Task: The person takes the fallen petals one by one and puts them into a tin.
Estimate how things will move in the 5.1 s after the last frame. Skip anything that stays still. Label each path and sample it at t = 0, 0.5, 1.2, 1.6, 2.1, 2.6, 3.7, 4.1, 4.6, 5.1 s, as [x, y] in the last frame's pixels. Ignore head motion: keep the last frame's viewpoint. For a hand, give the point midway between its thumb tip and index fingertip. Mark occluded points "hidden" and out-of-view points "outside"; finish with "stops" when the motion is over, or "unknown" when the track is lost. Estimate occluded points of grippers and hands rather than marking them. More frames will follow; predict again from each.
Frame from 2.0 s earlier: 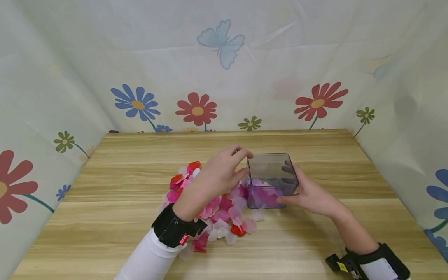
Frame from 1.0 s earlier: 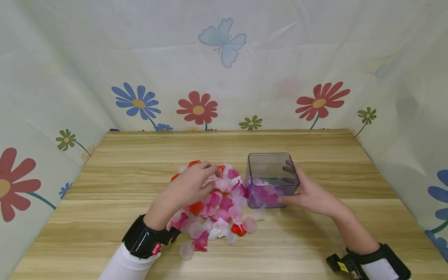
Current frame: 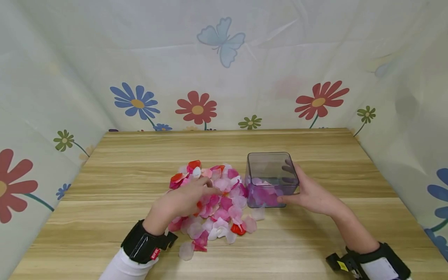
bunch of pink and red petals: [206, 200] [207, 199] [205, 196] [204, 193] [206, 190] [211, 186] [236, 174] [248, 170] [263, 168] [270, 171]
left hand: [215, 200] [213, 201] [214, 200] [215, 197] [216, 192] [218, 187] [242, 168] [254, 165] [267, 162] [273, 166]

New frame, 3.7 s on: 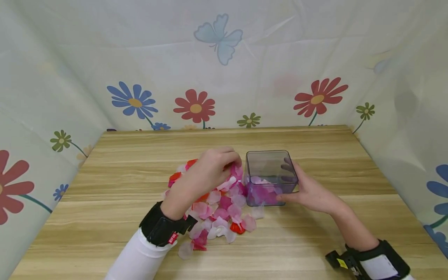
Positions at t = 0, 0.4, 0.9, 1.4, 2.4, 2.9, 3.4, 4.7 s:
bunch of pink and red petals: [234, 172] [247, 168] [262, 166] [269, 169] [272, 171] [261, 185] stops
left hand: [241, 167] [253, 163] [266, 160] [273, 164] [277, 167] [277, 168] [254, 164] [202, 179]

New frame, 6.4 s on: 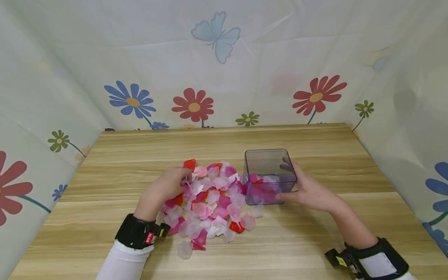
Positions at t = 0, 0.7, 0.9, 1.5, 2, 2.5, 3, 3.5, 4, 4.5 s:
bunch of white, pink and red petals: [187, 180] [185, 182] [185, 181] [188, 176] [194, 171] [199, 167] [204, 166] [214, 163] [224, 159] [234, 153]
left hand: [195, 186] [194, 185] [193, 183] [196, 179] [201, 175] [205, 170] [210, 170] [219, 168] [228, 163] [237, 158]

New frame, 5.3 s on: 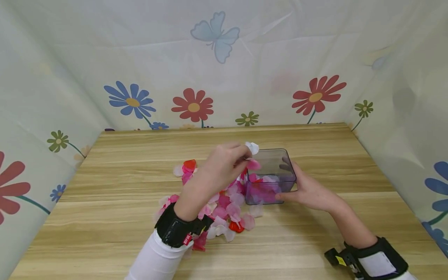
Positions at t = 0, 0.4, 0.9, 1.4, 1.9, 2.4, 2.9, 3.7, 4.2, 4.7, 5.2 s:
bunch of white, pink and red petals: [251, 157] [259, 158] [270, 164] [272, 170] [263, 182] stops
left hand: [254, 162] [261, 162] [271, 167] [272, 171] [274, 172] [270, 170] [255, 168] [231, 174] [228, 195] [228, 211] [227, 220]

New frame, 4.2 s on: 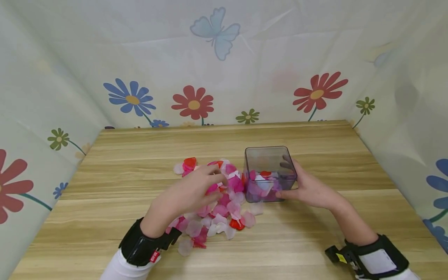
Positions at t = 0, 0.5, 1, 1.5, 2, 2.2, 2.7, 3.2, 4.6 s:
bunch of pale pink and white petals: [216, 219] [216, 219] [216, 219] [219, 217] [219, 216] [219, 215] [218, 215] [218, 212] [221, 196]
left hand: [229, 192] [229, 209] [228, 218] [226, 220] [224, 217] [224, 217] [223, 217] [224, 214] [227, 198]

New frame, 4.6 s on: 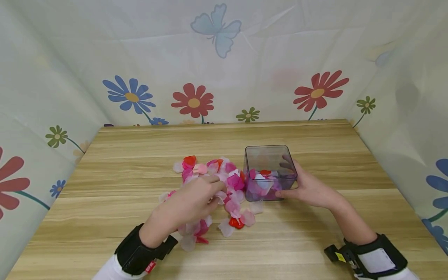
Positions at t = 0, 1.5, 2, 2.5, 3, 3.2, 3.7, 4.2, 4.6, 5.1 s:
bunch of pale pink and white petals: [221, 194] [255, 166] [263, 163] [265, 162] [265, 165] [265, 166] [259, 180] stops
left hand: [227, 196] [260, 168] [266, 164] [269, 164] [269, 165] [269, 164] [268, 165] [259, 166] [246, 168] [232, 179]

